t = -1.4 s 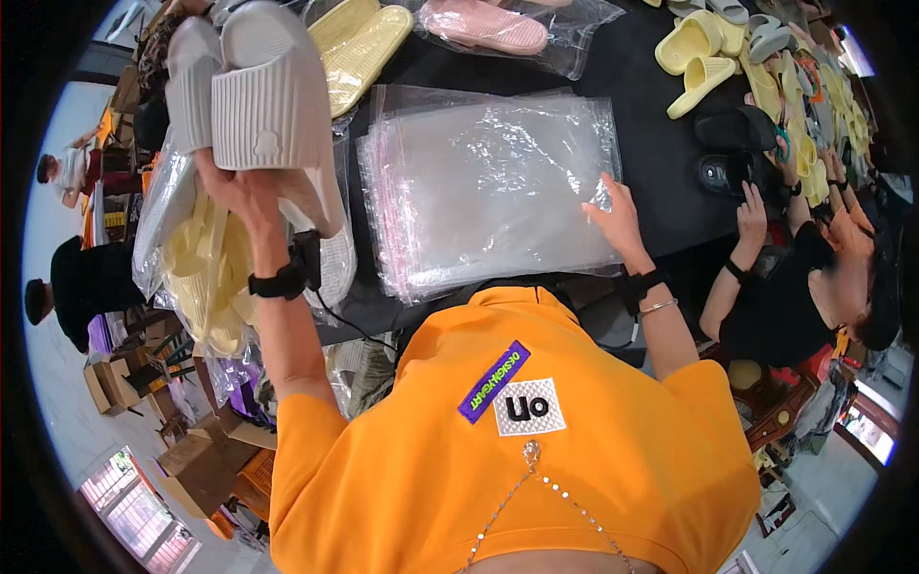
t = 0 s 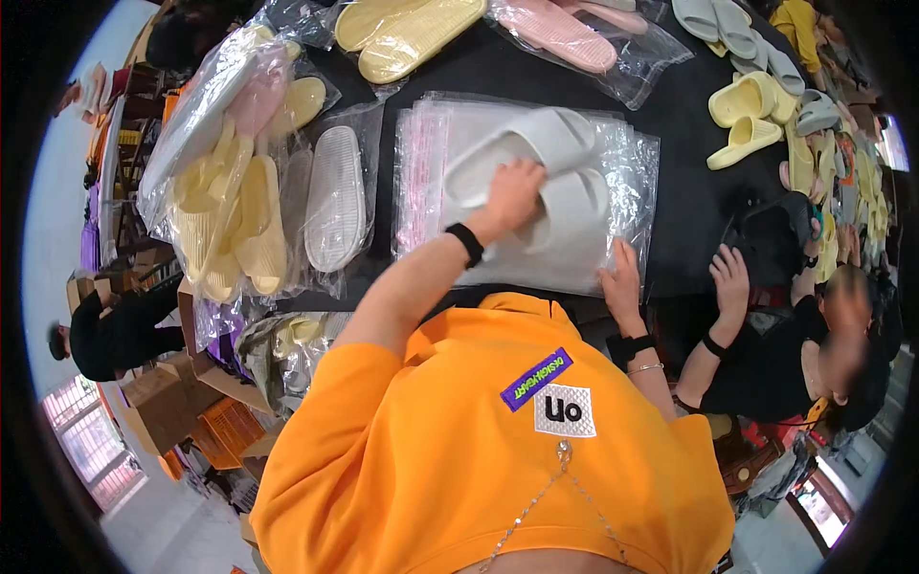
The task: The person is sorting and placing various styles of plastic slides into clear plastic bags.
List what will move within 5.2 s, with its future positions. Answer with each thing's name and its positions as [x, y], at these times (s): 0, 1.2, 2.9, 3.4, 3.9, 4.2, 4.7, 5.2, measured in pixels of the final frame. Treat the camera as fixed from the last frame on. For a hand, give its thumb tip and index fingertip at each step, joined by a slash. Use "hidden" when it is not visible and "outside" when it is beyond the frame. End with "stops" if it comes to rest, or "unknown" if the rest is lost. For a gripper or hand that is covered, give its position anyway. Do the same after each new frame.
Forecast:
pair of light grey slides: [534, 175] [612, 201] [815, 165] stops
pair of light grey slides: [332, 198] [332, 198] [332, 198] [332, 198] [332, 198] [332, 198] [313, 173] [507, 172]
pair of light grey slides: [198, 122] [198, 122] [198, 122] [198, 122] [198, 122] [198, 122] [198, 122] [329, 88]
clear plastic bag: [336, 187] [336, 187] [336, 187] [336, 187] [336, 187] [336, 187] [282, 214] [493, 189]
clear plastic bag: [195, 126] [195, 126] [195, 126] [195, 126] [195, 126] [195, 126] [195, 126] [339, 96]
left hand: [530, 191]/[540, 177] [508, 205]/[523, 195] [437, 193]/[414, 168] [443, 231]/[422, 196] [436, 258]/[440, 229] [351, 243]/[350, 200] [241, 209]/[236, 173] [454, 255]/[459, 247]
right hand: [604, 270]/[617, 239] [585, 244]/[620, 183] [619, 169]/[643, 158] [594, 234]/[627, 200] [550, 280]/[561, 227] [548, 284]/[560, 227] [531, 281]/[526, 225] [583, 215]/[595, 189]

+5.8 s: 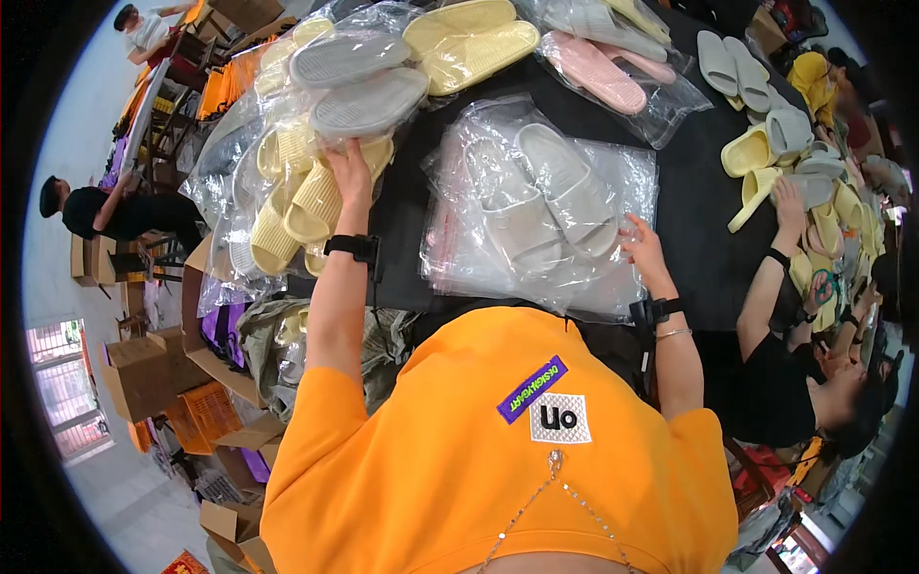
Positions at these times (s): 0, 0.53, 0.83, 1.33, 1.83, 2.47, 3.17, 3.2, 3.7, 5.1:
pair of light grey slides: [540, 195] [540, 195] [552, 196] [570, 204] [554, 217] [574, 216] [566, 239] [565, 241] [576, 225] [477, 212]
pair of light grey slides: [359, 80] [471, 101] stops
clear plastic bag: [531, 201] [531, 201] [561, 201] [569, 206] [553, 224] [566, 224] [556, 234] [556, 233] [548, 232] [554, 228]
clear plastic bag: [356, 79] [478, 92] stops
left hand: [356, 134]/[323, 136] [455, 206]/[431, 186] [474, 156]/[442, 139] [465, 169]/[446, 147] [454, 219]/[465, 213] [554, 226]/[579, 211] [546, 244]/[562, 231] [550, 246]/[566, 234] [567, 235]/[580, 221] [447, 222]/[457, 207]
right hand: [625, 246]/[625, 215] [650, 245]/[671, 239] [596, 279]/[614, 270] [638, 278]/[650, 268] [646, 294]/[642, 296] [650, 302]/[643, 296] [632, 299]/[644, 284] [630, 297]/[643, 281] [623, 302]/[636, 278] [621, 272]/[632, 246]

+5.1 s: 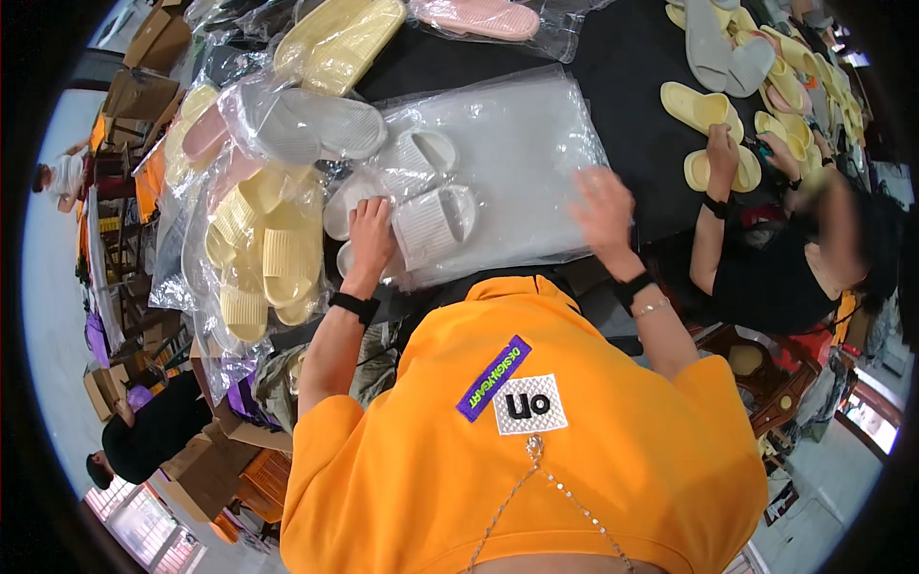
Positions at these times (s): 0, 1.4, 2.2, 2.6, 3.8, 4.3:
pair of light grey slides: [405, 205] [504, 157] [463, 175] [433, 166] hidden hidden
clear plastic bag: [299, 122] [299, 122] [299, 122] [299, 122] [297, 125] [283, 136]
left hand: [385, 224]/[387, 206] [500, 166]/[508, 149] [453, 193]/[456, 180] [410, 186]/[407, 171] [350, 170]/[319, 156] [312, 150]/[258, 141]
right hand: [576, 203]/[576, 173] [526, 263]/[518, 231] [531, 238]/[548, 182] [548, 188]/[554, 149] [513, 171]/[510, 149] [497, 215]/[489, 191]

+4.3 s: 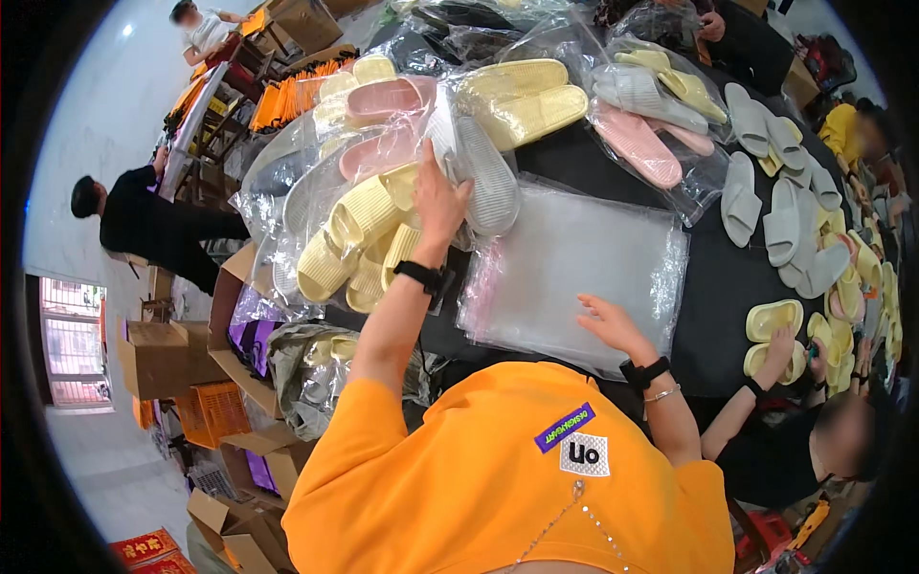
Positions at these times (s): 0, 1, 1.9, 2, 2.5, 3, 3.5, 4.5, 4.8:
pair of light grey slides: [477, 169] [597, 226] [588, 229] [583, 229] [580, 234] [576, 245] [575, 238] [552, 234] [555, 234]
clear plastic bag: [471, 161] [597, 218] [594, 233] [589, 233] [587, 242] [591, 255] [605, 263] [618, 269] [616, 268]
left hand: [466, 182]/[428, 144] [518, 193]/[510, 173] [526, 219]/[511, 212] [520, 221]/[511, 207] [517, 215]/[522, 217] [549, 246]/[558, 222] [564, 251]/[556, 233] [549, 236]/[540, 225] [548, 223]/[532, 233]
right hand: [581, 320]/[581, 297] [671, 280]/[669, 266] [645, 276]/[646, 273] [640, 281]/[639, 281] [642, 281]/[637, 282] [643, 285]/[640, 286] [674, 300]/[675, 294] [663, 344]/[675, 329] [699, 280]/[711, 272]

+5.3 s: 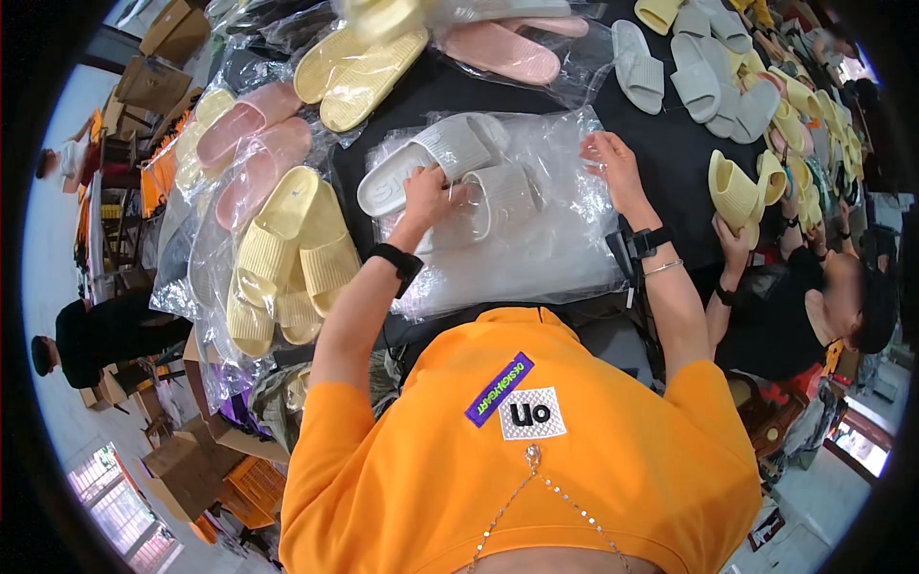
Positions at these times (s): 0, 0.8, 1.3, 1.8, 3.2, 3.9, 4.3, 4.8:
pair of light grey slides: [452, 182] [315, 117] [437, 178] [430, 177] [413, 156] [487, 223] [435, 195] [496, 194]
clear plastic bag: [524, 179] [525, 169] [555, 141] hidden hidden hidden hidden hidden
left hand: [465, 190]/[453, 180] [288, 149]/[285, 137] [427, 180]/[424, 171] [433, 178]/[418, 177] [401, 160]/[403, 148] [480, 237]/[483, 224] [421, 216]/[424, 199] [473, 208]/[487, 191]
right hand: [598, 136]/[587, 139] [636, 136]/[626, 144] [579, 146]/[578, 146] [591, 231]/[594, 231] [585, 254]/[586, 242] [597, 265]/[600, 242] [589, 262]/[597, 233] [563, 248]/[572, 214]

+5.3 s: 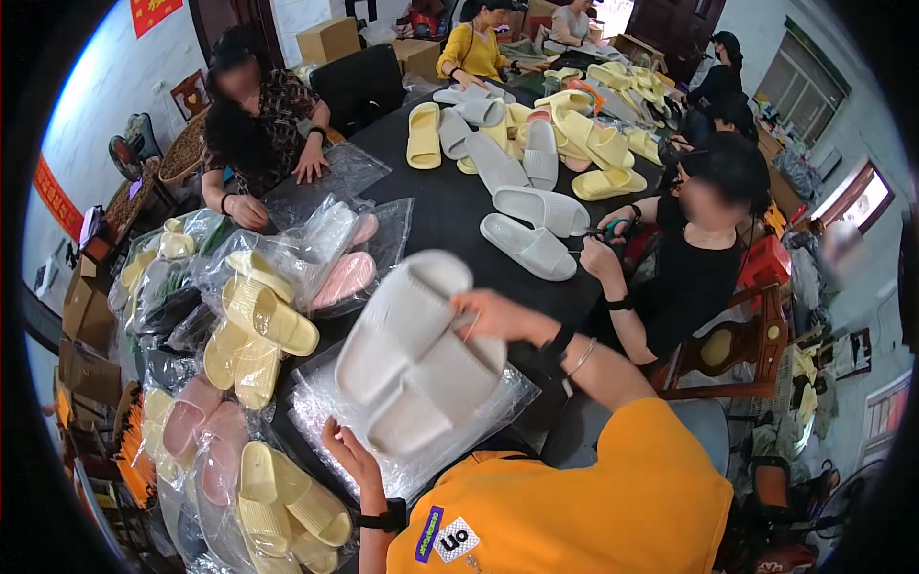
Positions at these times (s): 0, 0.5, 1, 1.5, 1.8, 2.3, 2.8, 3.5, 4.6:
pair of light grey slides: [421, 352] [531, 234] stops
bagged pair of yellow slides: [280, 509] [280, 509] [280, 509] [280, 509] [272, 514] [237, 461] [375, 406] [373, 408] [383, 408]
left hand: [351, 430]/[340, 420] [372, 440]/[360, 430] [354, 461]/[335, 458] [358, 478]/[338, 465] [246, 476]/[222, 471] [190, 481]/[194, 481] [354, 472]/[343, 461] [300, 491]/[308, 481] [375, 461]/[367, 456]
right hand: [459, 334]/[450, 313] [475, 273]/[477, 250] [453, 351]/[461, 321] [451, 358]/[447, 325] [463, 441]/[436, 420] [455, 445]/[432, 424] [424, 393]/[424, 377] [444, 402]/[439, 384] [454, 398]/[450, 384]

